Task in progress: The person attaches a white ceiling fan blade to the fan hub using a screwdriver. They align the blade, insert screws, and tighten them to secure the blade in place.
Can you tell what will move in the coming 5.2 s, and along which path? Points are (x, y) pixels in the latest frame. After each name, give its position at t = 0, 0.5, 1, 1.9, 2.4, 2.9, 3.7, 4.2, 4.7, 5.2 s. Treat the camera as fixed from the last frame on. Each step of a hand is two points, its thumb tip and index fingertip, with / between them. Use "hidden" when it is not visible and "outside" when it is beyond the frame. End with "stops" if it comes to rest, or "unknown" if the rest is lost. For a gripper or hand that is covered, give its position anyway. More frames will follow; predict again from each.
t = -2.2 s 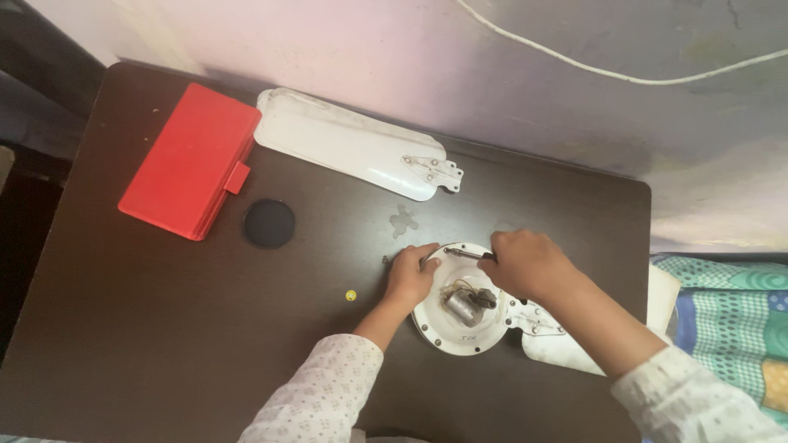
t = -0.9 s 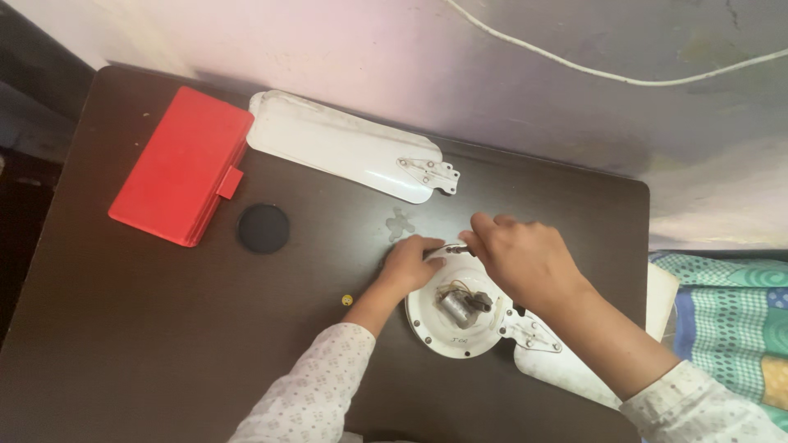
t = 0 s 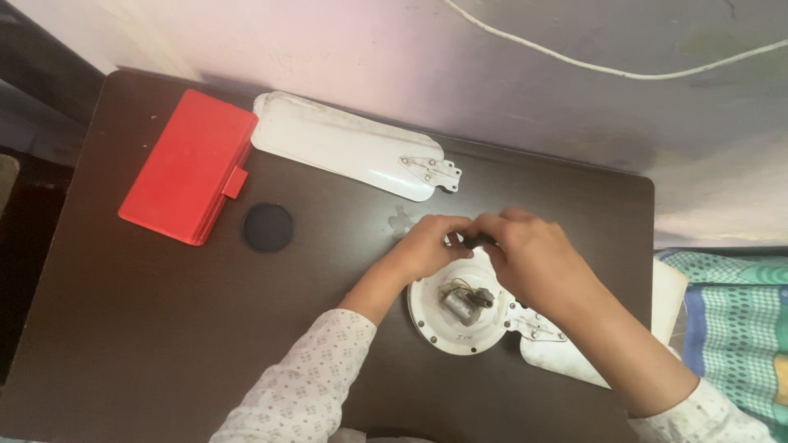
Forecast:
black-handled screwdriver: (472, 237) (473, 230) (469, 237) (469, 232) (474, 232) (468, 236) (472, 239) (470, 250) (472, 255) (492, 246)
left hand: (470, 254)/(475, 237) (469, 254)/(476, 228) (470, 254)/(475, 233) (472, 256)/(478, 232) (474, 253)/(477, 232) (470, 251)/(477, 232) (474, 256)/(481, 233) (462, 264)/(463, 227) (435, 284)/(427, 252) (444, 263)/(450, 235)
right hand: (483, 245)/(476, 231) (476, 240)/(487, 220) (482, 246)/(475, 228) (475, 248)/(482, 227) (476, 242)/(484, 226) (481, 249)/(474, 222) (483, 241)/(478, 220) (476, 240)/(497, 246) (476, 259)/(487, 245) (520, 261)/(501, 243)

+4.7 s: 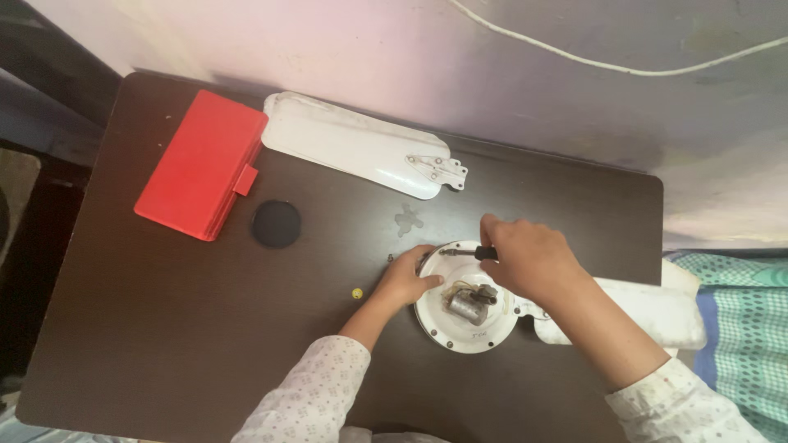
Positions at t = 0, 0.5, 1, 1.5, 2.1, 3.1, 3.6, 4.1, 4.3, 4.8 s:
black-handled screwdriver: (478, 252) (499, 242) (510, 245) (515, 249) (513, 248) (532, 250) (532, 244) (518, 256) (511, 259) (517, 263)
white fan hub with one blade attached: (467, 298) (467, 293) (473, 292) (475, 292) (475, 293) (479, 286) (482, 288) (479, 288) (479, 292) (486, 294)
left hand: (441, 281)/(434, 249) (451, 260)/(457, 231) (465, 243)/(471, 245) (473, 240)/(464, 244) (473, 245)/(477, 243) (453, 218)/(454, 213) (398, 244)/(397, 231) (436, 267)/(433, 247) (433, 265)/(429, 243) (428, 268)/(425, 247)
right hand: (482, 256)/(493, 242) (527, 259)/(508, 240) (504, 264)/(511, 247) (504, 267)/(512, 256) (503, 266)/(510, 254) (518, 270)/(518, 260) (508, 259)/(522, 251) (481, 271)/(510, 263) (480, 276)/(502, 266) (483, 283)/(501, 268)

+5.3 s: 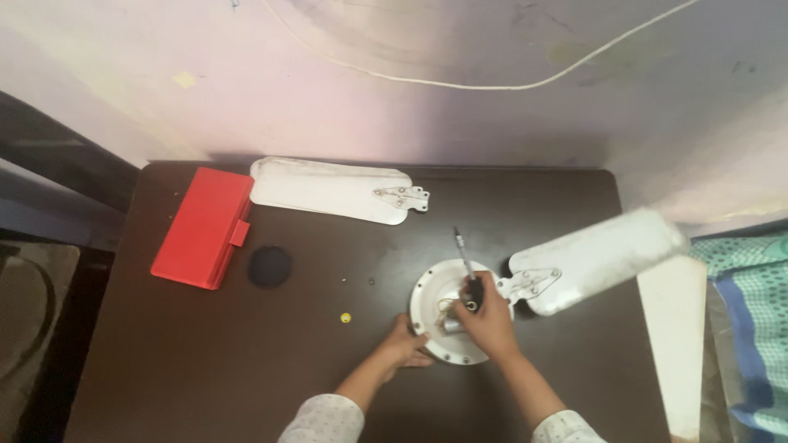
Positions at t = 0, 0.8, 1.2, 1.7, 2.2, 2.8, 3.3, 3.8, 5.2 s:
black-handled screwdriver: (469, 269) (492, 276) (508, 254) (395, 297) (358, 311) stops
white fan hub with one blade attached: (459, 311) (473, 314) (472, 317) (472, 317) (472, 317) (472, 317) (449, 316) (444, 310) (424, 302)
white fan blade with bracket: (336, 192) (342, 189) (347, 195) (339, 201) (339, 215) (357, 199) (315, 225) (325, 232) (328, 254)
left hand: (428, 335)/(416, 322) (379, 234)/(387, 171) (375, 228)/(385, 182) (365, 221)/(377, 193) (366, 244)/(380, 215) (343, 258)/(286, 216) (352, 257)/(354, 248) (358, 264)/(359, 257) (354, 277)/(358, 270)
right hand: (456, 302)/(470, 281) (480, 310)/(498, 291) (513, 282)/(513, 274) (402, 338)/(401, 298) (423, 311)/(430, 292) (436, 261)/(430, 259) (419, 303)/(435, 270) (421, 321)/(423, 289) (416, 316)/(420, 286)

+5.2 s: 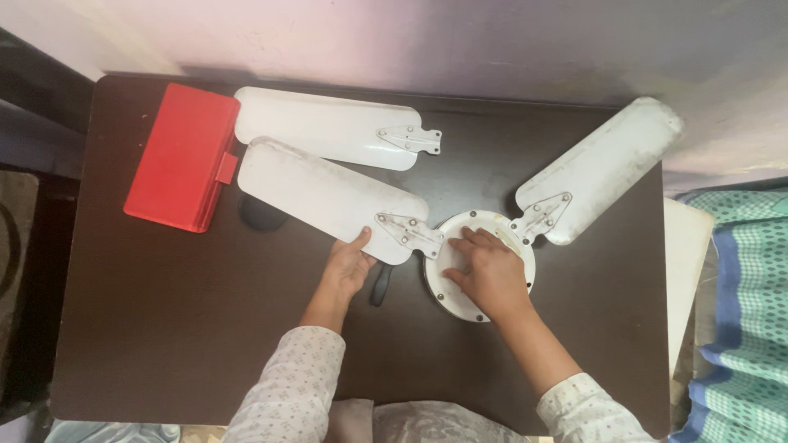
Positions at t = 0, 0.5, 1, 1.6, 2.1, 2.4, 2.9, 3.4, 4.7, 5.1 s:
white fan hub with one blade attached: (479, 266) (480, 267) (479, 268) (500, 242) stops
white fan blade with bracket: (337, 202) (333, 210) (334, 211) (337, 211) (314, 189) (239, 172) (231, 173) (261, 179) (345, 169) (379, 157)
red plastic tool case: (181, 156) (181, 156) (181, 156) (181, 156) (181, 156) (181, 156) (181, 156) (181, 156) (181, 156) (190, 137)
small metal screw: (404, 236) (404, 236) (404, 236) (404, 236) (404, 236) (404, 236) (393, 220) hidden hidden hidden
left hand: (368, 228)/(370, 220) (365, 233)/(368, 227) (367, 235)/(368, 225) (368, 235)/(371, 228) (350, 221)/(354, 207) (294, 199)/(290, 182) (288, 199)/(286, 183) (311, 209)/(308, 195) (257, 248)/(221, 229) (246, 204)/(169, 143)
right hand: (447, 275)/(453, 242) (448, 275)/(455, 241) (444, 270)/(455, 237) (404, 315)/(405, 295) (407, 301)/(402, 282) (421, 245)/(417, 225) (406, 226)/(400, 219) (390, 230)/(388, 223) (437, 215)/(434, 228) (468, 214)/(466, 232)

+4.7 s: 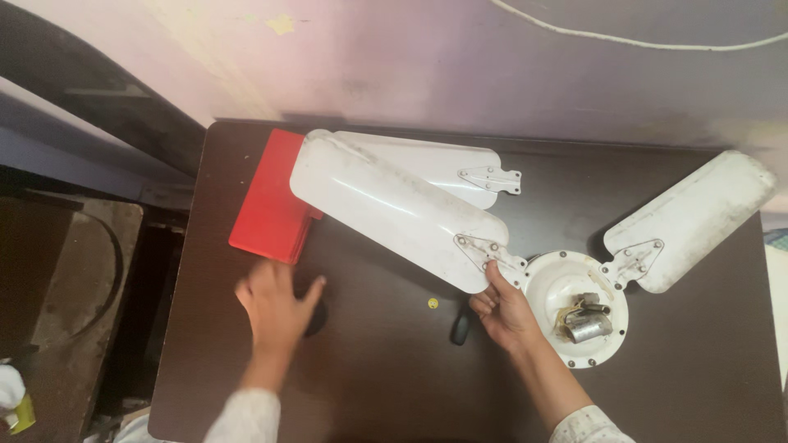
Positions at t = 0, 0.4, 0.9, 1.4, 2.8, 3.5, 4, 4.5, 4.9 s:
white fan blade with bracket: (404, 213) (436, 202) (416, 218) (415, 214) (394, 238) (382, 237) (384, 233) stops
red plastic tool case: (277, 197) (280, 190) (297, 238) (306, 262) (357, 246) stops
small metal screw: hidden hidden hidden hidden (468, 301) (467, 329) stops
left hand: (320, 284)/(289, 265) (312, 242)/(253, 188) (324, 283)/(262, 240) (330, 316)/(278, 259) (398, 264)/(401, 255) (406, 265)/(398, 252) (409, 264)/(401, 253) stops
right hand: (492, 259)/(489, 272) (524, 260)/(523, 278) (504, 260)/(500, 271) (506, 258)/(502, 270) (479, 302)/(468, 310) (473, 320)/(467, 336) stops

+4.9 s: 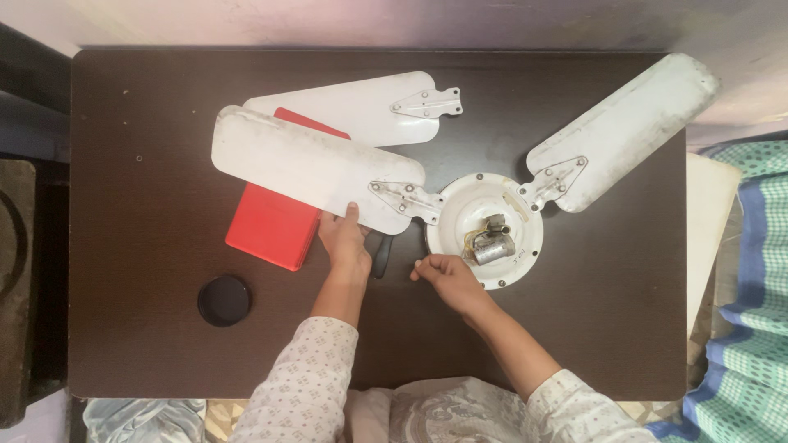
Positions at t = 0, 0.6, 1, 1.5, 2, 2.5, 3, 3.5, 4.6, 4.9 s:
small metal screw: (412, 274) (442, 237) (466, 205) (463, 197) (463, 199) (447, 201) stops
left hand: (352, 205)/(344, 192) (370, 208)/(365, 198) (372, 211)/(368, 199) (371, 211)/(367, 199) (371, 211)/(367, 199) (372, 212)/(369, 200) stops
right hand: (417, 263)/(414, 282) (448, 244)/(432, 238) (479, 194)/(471, 194) (467, 203)/(462, 196) (466, 203)/(464, 199) (455, 204)/(455, 197) stops

